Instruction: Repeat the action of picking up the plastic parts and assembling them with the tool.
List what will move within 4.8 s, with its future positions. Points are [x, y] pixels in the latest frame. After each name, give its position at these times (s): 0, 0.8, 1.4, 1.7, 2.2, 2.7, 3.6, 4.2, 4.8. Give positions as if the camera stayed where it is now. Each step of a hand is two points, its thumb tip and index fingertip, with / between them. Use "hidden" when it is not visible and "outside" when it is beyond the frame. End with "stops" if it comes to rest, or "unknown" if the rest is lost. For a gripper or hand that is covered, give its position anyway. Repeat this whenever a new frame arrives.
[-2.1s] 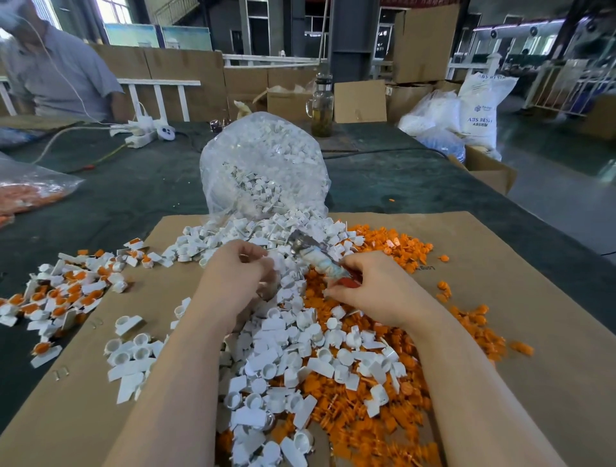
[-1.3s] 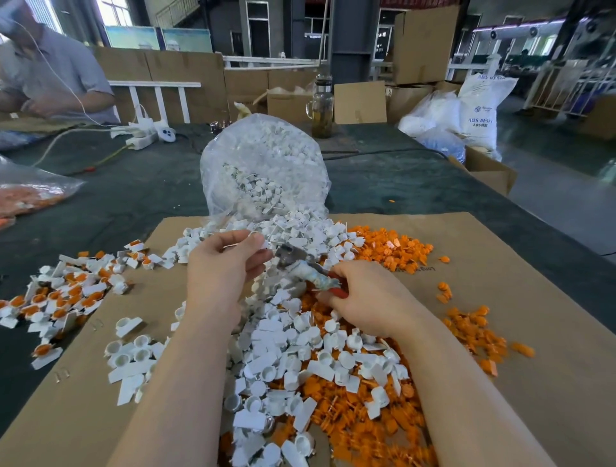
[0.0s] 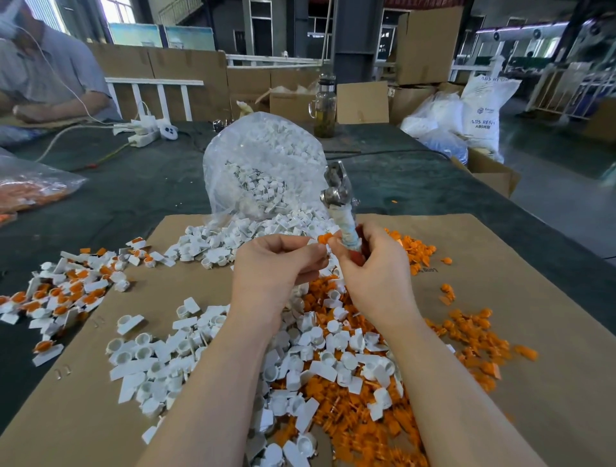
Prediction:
metal pliers with taped red handles: [342, 212] [336, 214] [336, 219] [328, 239] [322, 246] [318, 248] [305, 265] [319, 262] [303, 276]
white plastic clip part: [313, 243] [317, 243] [300, 236] [290, 230] [285, 228] [283, 230] [151, 274] stops
orange plastic clip part: [325, 238] [327, 240] [309, 235] [300, 228] [294, 226] [291, 228] [144, 279] stops
left hand: [325, 249]/[314, 246] [327, 246]/[320, 242] [306, 234]/[301, 234] [294, 228]/[291, 227] [290, 228]/[286, 227] [286, 231]/[286, 231] [230, 233]/[224, 228] [301, 298]/[293, 289] [267, 278]/[273, 269]
right hand: [329, 241]/[336, 235] [328, 242]/[332, 233] [328, 259]/[328, 255] [327, 283]/[323, 271] [333, 290]/[321, 290] [328, 282]/[321, 287] [313, 286]/[328, 289] [333, 281]/[337, 278] [310, 300]/[322, 297]

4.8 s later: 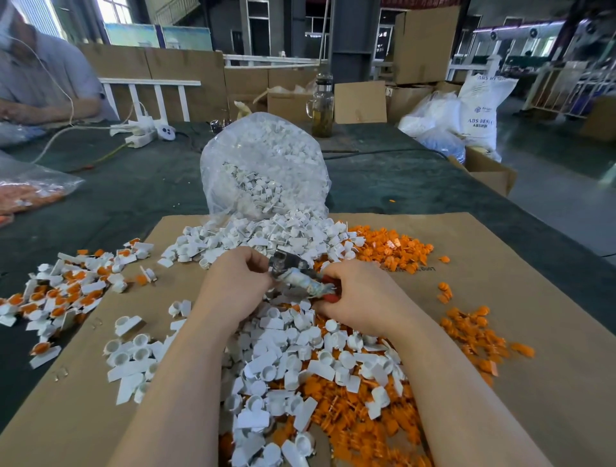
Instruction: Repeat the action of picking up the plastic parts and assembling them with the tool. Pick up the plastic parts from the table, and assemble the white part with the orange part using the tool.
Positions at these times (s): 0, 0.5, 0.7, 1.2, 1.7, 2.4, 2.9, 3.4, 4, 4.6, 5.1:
metal pliers with taped red handles: [300, 275] [324, 234] [337, 220] [350, 210] [342, 210] [333, 214] [341, 214] [324, 245] [317, 244] [338, 242] [305, 271]
white plastic clip part: hidden [285, 248] [290, 240] [303, 234] [311, 238] [313, 240] [299, 235] [285, 225] [279, 223] [166, 252] [160, 249]
orange plastic clip part: hidden hidden [329, 254] [326, 240] [323, 236] [325, 238] [310, 235] [295, 224] [289, 222] [158, 249] [154, 247]
left hand: [265, 278]/[271, 269] [290, 255]/[285, 250] [295, 237]/[291, 246] [307, 233]/[297, 243] [319, 245]/[313, 247] [321, 243]/[318, 245] [305, 231]/[300, 236] [291, 224]/[287, 228] [285, 224]/[284, 227] [169, 259]/[170, 243] [236, 235]/[238, 236]
right hand: [308, 299]/[320, 296] [324, 264]/[327, 263] [329, 255]/[325, 248] [325, 241]/[331, 241] [323, 236]/[334, 234] [322, 243]/[328, 237] [330, 252]/[325, 243] [324, 286]/[321, 274] [321, 277]/[315, 282] [336, 263]/[347, 277] [313, 288]/[320, 286]

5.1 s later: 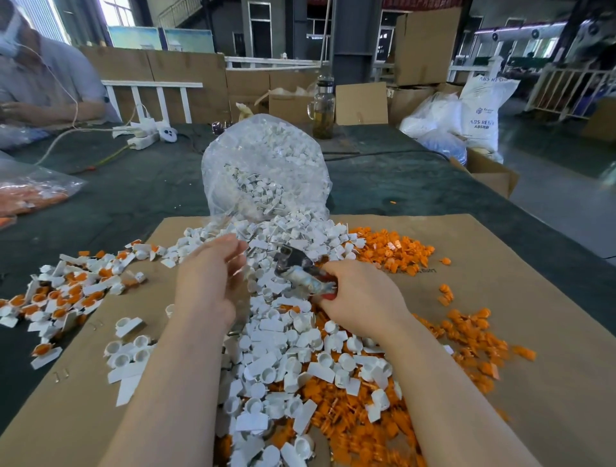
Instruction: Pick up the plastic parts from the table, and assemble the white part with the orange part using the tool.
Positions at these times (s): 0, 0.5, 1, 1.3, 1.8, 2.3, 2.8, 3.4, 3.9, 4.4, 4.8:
metal pliers with taped red handles: [304, 272] [327, 248] [335, 236] [343, 229] [344, 226] [344, 226] [348, 221] [345, 214] [345, 211] [340, 215] [339, 218]
white plastic clip part: hidden hidden hidden hidden hidden hidden [305, 253] [312, 247] stops
left hand: [235, 237]/[237, 238] [300, 287]/[301, 276] [311, 279]/[311, 287] [303, 286]/[315, 283] [328, 304]/[333, 291] [328, 303]/[321, 299] [307, 250]/[306, 255] [316, 250]/[310, 255] [325, 254]/[311, 252] [325, 253]/[316, 253] [325, 255]/[319, 256]
right hand: [312, 290]/[319, 287] [325, 269]/[338, 270] [339, 262]/[342, 265] [340, 257]/[343, 257] [338, 253]/[341, 249] [338, 252]/[342, 243] [336, 246]/[342, 239] [325, 240]/[331, 236] [324, 238]/[335, 232] [324, 243]/[334, 239] [327, 249]/[337, 248]

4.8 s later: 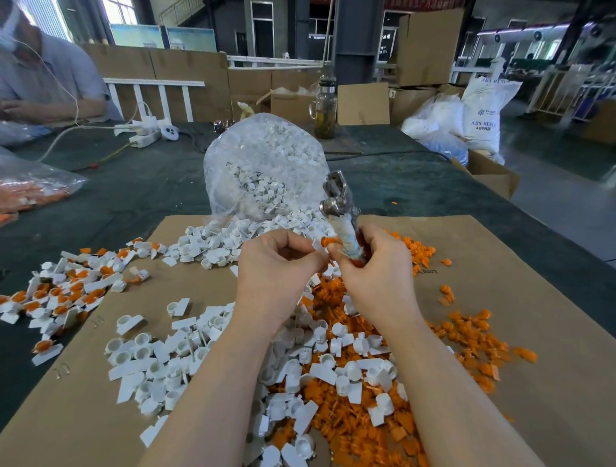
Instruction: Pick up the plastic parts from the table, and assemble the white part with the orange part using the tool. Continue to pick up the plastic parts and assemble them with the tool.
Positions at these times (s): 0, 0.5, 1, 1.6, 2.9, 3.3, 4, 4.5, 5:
metal pliers with taped red handles: [342, 218] [336, 218] [336, 222] [328, 249] [333, 254] [320, 263] [340, 235] [344, 214] [339, 216]
white plastic clip part: [319, 246] [318, 244] [306, 241] [291, 229] [160, 253] [150, 257] stops
orange plastic clip part: [329, 242] [327, 241] [316, 240] [301, 227] hidden [154, 261] stops
white plastic clip part: hidden hidden hidden hidden hidden hidden [301, 269] [310, 247] [317, 249]
left hand: [328, 254]/[322, 255] [329, 250]/[321, 251] [312, 237]/[304, 244] [297, 232]/[294, 234] [212, 231]/[214, 232] [297, 285]/[287, 278] [306, 268]/[295, 271] [316, 251]/[308, 253] [324, 250]/[320, 256]
right hand: [329, 248]/[339, 248] [325, 245]/[332, 241] [327, 252]/[326, 247] [326, 285]/[323, 280] [340, 275]/[344, 275] [333, 283]/[335, 270] [326, 257]/[343, 257] [322, 246]/[332, 232] [323, 250]/[334, 230]

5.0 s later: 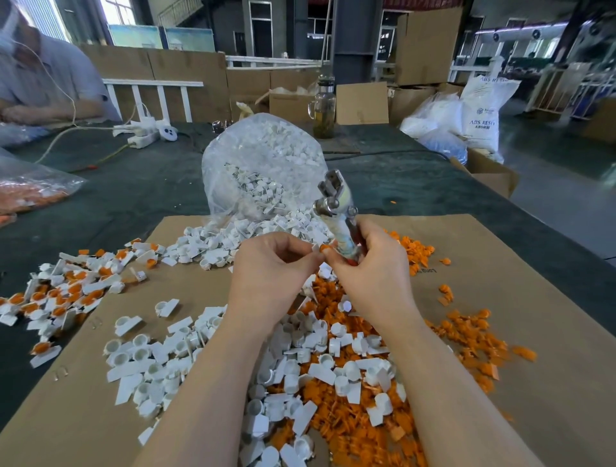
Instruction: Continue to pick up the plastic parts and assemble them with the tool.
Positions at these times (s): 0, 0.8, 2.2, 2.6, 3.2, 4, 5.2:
metal pliers with taped red handles: [338, 216] [334, 219] [320, 248] [344, 235] [318, 268] [326, 265] [336, 236]
white plastic clip part: [316, 248] [305, 243] [286, 227] hidden hidden hidden hidden
orange plastic clip part: [325, 247] [315, 244] [295, 227] hidden hidden hidden hidden
left hand: [323, 250]/[319, 256] [312, 240]/[306, 249] [292, 229]/[293, 232] [200, 251]/[208, 241] [300, 272]/[284, 263] [299, 287]/[294, 266] [286, 274]/[282, 275]
right hand: [321, 250]/[333, 229] [326, 250]/[329, 240] [325, 277]/[322, 282] [341, 259]/[346, 266] [329, 285]/[336, 279] [338, 284]/[344, 275] [334, 257]/[343, 254]

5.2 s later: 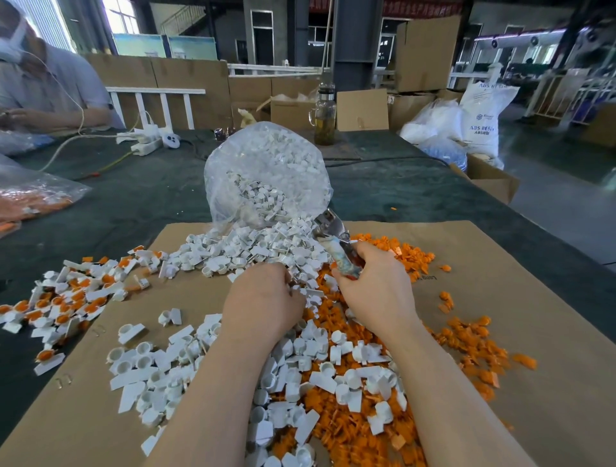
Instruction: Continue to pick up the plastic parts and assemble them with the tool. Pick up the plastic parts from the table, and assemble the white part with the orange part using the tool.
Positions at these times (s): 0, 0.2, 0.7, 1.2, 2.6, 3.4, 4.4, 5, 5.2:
metal pliers with taped red handles: [337, 245] [337, 240] [344, 228] [342, 227] [333, 232] [332, 231] [325, 258] [322, 258] [319, 258]
white plastic clip part: hidden hidden [313, 262] [311, 254] [318, 258] [312, 254] [289, 239] [285, 236] [271, 232]
orange plastic clip part: hidden hidden [326, 253] [325, 254] [325, 256] [323, 255] [299, 238] [296, 236] [279, 231]
left hand: [287, 283]/[284, 284] [285, 273]/[285, 278] [314, 260]/[311, 267] [317, 261]/[310, 257] [325, 262]/[326, 258] [320, 252]/[312, 254] [296, 241]/[293, 237] [296, 238]/[293, 235] [277, 236]/[274, 232]
right hand: [335, 265]/[344, 262] [333, 262]/[339, 254] [326, 254]/[337, 234] [323, 254]/[337, 235] [324, 260]/[333, 238] [322, 261]/[329, 239] [318, 286]/[320, 280] [323, 284]/[322, 285] [318, 283]/[316, 278]

